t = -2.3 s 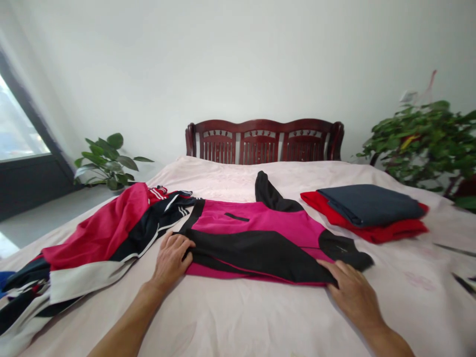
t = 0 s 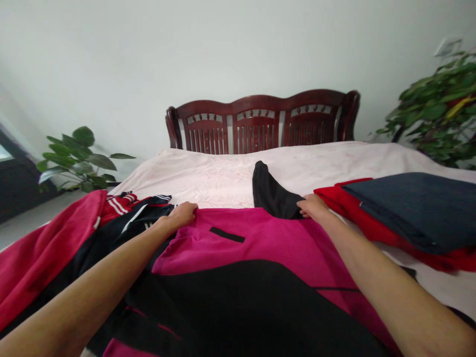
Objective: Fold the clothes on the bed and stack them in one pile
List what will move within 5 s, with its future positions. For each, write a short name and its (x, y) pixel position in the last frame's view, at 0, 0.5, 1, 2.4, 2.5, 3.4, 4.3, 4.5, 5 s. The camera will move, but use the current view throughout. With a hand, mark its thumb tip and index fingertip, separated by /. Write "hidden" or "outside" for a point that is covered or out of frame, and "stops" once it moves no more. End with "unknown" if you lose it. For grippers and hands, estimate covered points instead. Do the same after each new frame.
magenta and black jacket: (249, 278) (255, 287) (256, 281) (258, 287) (261, 291) (255, 291) stops
left hand: (191, 215)/(195, 215) (186, 239)/(188, 240) (256, 267)/(260, 247) unknown
right hand: (296, 203)/(297, 203) (318, 224)/(326, 233) (293, 208)/(293, 209) (327, 247)/(318, 248) (326, 246)/(319, 248) (270, 244)/(273, 242) (315, 247)/(297, 237) (310, 242)/(295, 235) (335, 251)/(320, 250)

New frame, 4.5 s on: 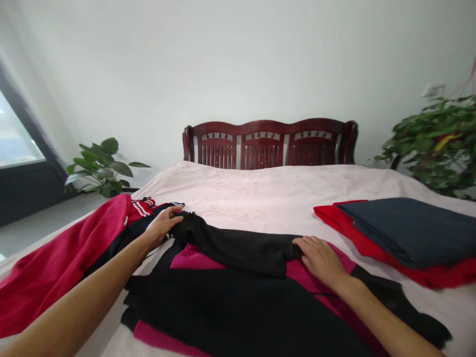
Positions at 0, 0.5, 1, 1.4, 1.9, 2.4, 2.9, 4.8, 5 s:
magenta and black jacket: (260, 290) (257, 291) (257, 294) (256, 296) (263, 302) (261, 299) (260, 299) (266, 297) (266, 302)
left hand: (186, 217)/(183, 208) (185, 225)/(190, 216) (290, 283)/(285, 269) (283, 304)/(291, 284) (262, 306)/(279, 294) (191, 238)/(195, 228) (184, 239)/(191, 239) unknown
right hand: (307, 252)/(294, 245) (329, 261)/(317, 260) (310, 235)/(314, 241) (318, 236)/(323, 239) (295, 258)/(296, 243) (266, 282)/(259, 275) (268, 279)/(260, 277) (297, 286)/(295, 284) (297, 302)/(300, 298)

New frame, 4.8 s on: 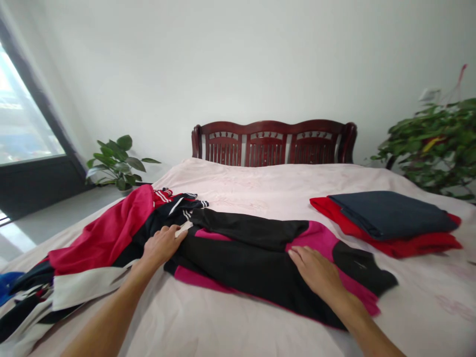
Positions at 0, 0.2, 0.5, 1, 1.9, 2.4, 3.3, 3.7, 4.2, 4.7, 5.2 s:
right hand: (291, 250)/(290, 252) (291, 261)/(293, 260) (297, 261)/(296, 263) (297, 263)/(295, 265) (297, 263)/(296, 264) (277, 275)/(273, 254) (291, 282)/(291, 261) (292, 281)/(291, 260) (313, 280)/(316, 262) (317, 270)/(316, 265) unknown

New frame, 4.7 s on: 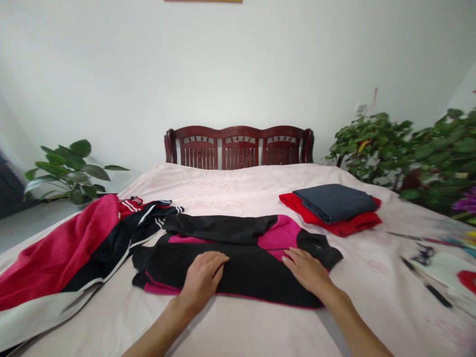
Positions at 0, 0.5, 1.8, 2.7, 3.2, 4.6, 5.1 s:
left hand: (221, 263)/(229, 258) (252, 246)/(258, 239) (236, 237)/(245, 232) (191, 222)/(193, 227) (211, 236)/(208, 222) (157, 249)/(160, 243) (158, 248)/(159, 240)

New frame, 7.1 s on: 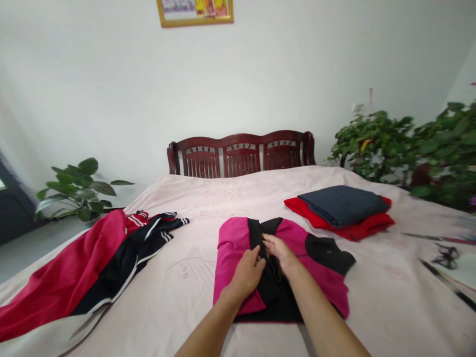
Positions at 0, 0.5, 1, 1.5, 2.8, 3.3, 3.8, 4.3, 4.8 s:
magenta and black jacket: (275, 270) (280, 270) (277, 270) (278, 270) (276, 271) (277, 273) (218, 260) stops
left hand: (262, 258)/(262, 245) (234, 302)/(256, 299) (218, 237)/(213, 232) (227, 232)/(225, 230) (240, 248)/(237, 233) (235, 254)/(232, 249) (186, 244)/(180, 237) (197, 293)/(204, 259) (191, 261)/(195, 251)

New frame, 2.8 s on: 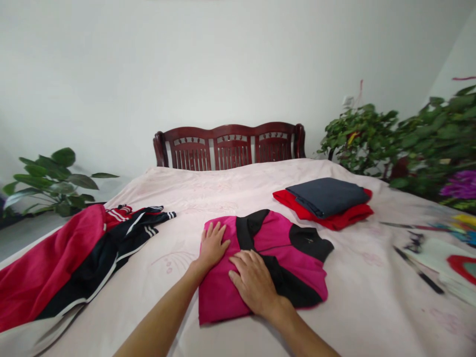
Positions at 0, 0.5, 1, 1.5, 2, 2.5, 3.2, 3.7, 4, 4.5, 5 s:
magenta and black jacket: (260, 263) (262, 264) (204, 254) (203, 255) (205, 254) (208, 254) stops
left hand: (227, 241)/(224, 227) (220, 248)/(217, 242) (169, 240)/(164, 232) (180, 289)/(189, 254) (173, 257)/(178, 247) (198, 267)/(204, 251) (207, 282)/(216, 265) (189, 234)/(196, 236) (209, 227)/(210, 217) (203, 227)/(203, 218) (160, 243)/(165, 251)
right hand: (233, 270)/(230, 260) (318, 246)/(327, 240) (309, 253)/(305, 243) (248, 269)/(235, 255) (214, 275)/(203, 271) (211, 272)/(204, 274) (225, 266)/(214, 253) (216, 273)/(205, 268) (214, 272)/(205, 269) (213, 270)/(205, 269) (208, 272)/(203, 260)

